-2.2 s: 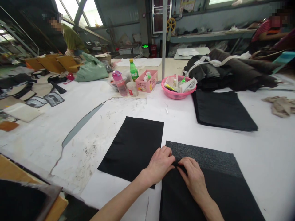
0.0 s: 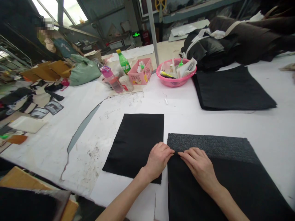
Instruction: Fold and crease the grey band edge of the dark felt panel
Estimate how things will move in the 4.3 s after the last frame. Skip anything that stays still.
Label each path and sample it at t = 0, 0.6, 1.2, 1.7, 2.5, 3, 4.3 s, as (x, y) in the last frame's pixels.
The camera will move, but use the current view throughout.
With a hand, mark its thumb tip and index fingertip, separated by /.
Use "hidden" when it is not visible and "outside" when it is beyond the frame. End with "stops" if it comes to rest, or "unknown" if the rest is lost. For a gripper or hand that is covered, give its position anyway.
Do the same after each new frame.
black fabric panel with grey band edge: (224, 187) (221, 186) (222, 186) (222, 187) (222, 190) (222, 191) (225, 195)
left hand: (173, 153)/(174, 153) (171, 155)/(173, 155) (171, 155)/(173, 155) (171, 156)/(173, 156) (172, 156)/(173, 155) (171, 156)/(172, 155) (171, 160)/(177, 154)

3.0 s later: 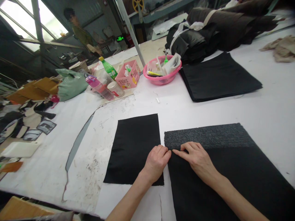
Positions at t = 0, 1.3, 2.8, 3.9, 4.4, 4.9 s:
black fabric panel with grey band edge: (222, 181) (226, 184) (230, 186) stops
left hand: (169, 155)/(170, 154) (170, 159)/(174, 151) (178, 160)/(184, 152) (182, 159)/(189, 151) (185, 158)/(190, 151) (188, 158)/(195, 151)
right hand: (183, 154)/(174, 151) (186, 152)/(179, 151) (196, 152)/(188, 151) (200, 150)/(196, 150) (202, 152)/(194, 150) (211, 150)/(204, 150)

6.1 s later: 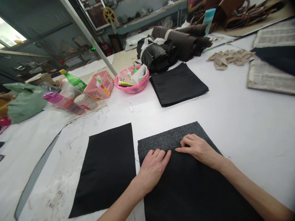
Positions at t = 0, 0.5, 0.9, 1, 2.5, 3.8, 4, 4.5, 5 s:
black fabric panel with grey band edge: (190, 182) (188, 178) (188, 175) (188, 174) (186, 169) (188, 170) (188, 170) (186, 169) (184, 168)
left hand: (164, 160)/(171, 151) (168, 159)/(176, 150) (172, 158)/(180, 149) (173, 158)/(180, 149) (187, 153)/(191, 146) (195, 152)/(201, 143) (197, 151)/(202, 143) (200, 151)/(205, 142) (201, 151)/(204, 143)
right hand: (183, 148)/(176, 150) (188, 148)/(182, 149) (191, 148)/(184, 148) (191, 148)/(183, 147) (206, 143)/(196, 143) (216, 142)/(204, 142) (217, 142)/(205, 141) (215, 141)/(208, 140) (220, 142)/(214, 138)

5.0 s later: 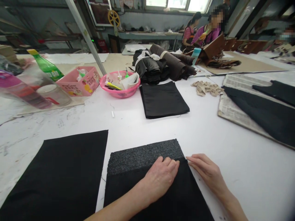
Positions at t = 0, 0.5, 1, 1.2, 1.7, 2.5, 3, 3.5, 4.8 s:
black fabric panel with grey band edge: (156, 192) (157, 193) (158, 192) (157, 192) (158, 190) (158, 193) (157, 194) (156, 196) (154, 201)
left hand: (175, 172)/(180, 163) (175, 172)/(179, 163) (177, 172)/(182, 162) (178, 171)/(182, 163) (178, 171)/(182, 164) (180, 172)/(183, 165) (179, 175)/(184, 165) (179, 174)/(182, 164) (173, 185)/(177, 173)
right hand: (193, 163)/(188, 158) (192, 163)/(186, 161) (192, 163)/(186, 160) (192, 163)/(186, 160) (193, 163)/(188, 157) (193, 164)/(186, 160) (193, 164)/(186, 160) (193, 169)/(185, 160) (185, 163)/(185, 161)

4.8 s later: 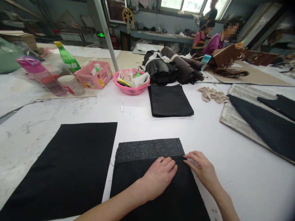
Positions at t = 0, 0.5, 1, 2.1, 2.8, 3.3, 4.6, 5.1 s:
black fabric panel with grey band edge: (156, 188) (157, 189) (157, 189) (154, 200) (154, 212) (153, 214) outside (148, 210)
left hand: (174, 176)/(179, 167) (173, 175)/(180, 167) (182, 170)/(182, 171) (164, 178)/(165, 181) (156, 182)/(158, 186) (134, 167)/(138, 167) (126, 168)/(130, 167) (134, 176)/(139, 177)
right hand: (186, 159)/(185, 158) (187, 161)/(188, 163) (185, 169)/(185, 159) (183, 167)/(182, 164) (178, 186)/(173, 187) (184, 200)/(184, 201) (224, 175)/(228, 168) (153, 176)/(154, 161)

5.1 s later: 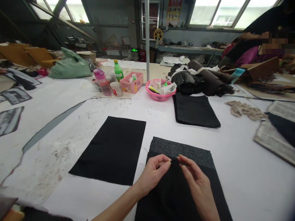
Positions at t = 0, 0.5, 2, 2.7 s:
black fabric panel with grey band edge: (181, 192) (176, 191) (174, 196) (175, 196)
left hand: (171, 162)/(172, 166) (170, 162)/(171, 166) (173, 167)/(173, 173) (174, 169)/(173, 175)
right hand: (184, 168)/(183, 158) (176, 165)/(176, 163) (176, 167)/(177, 167) (176, 168)/(178, 169)

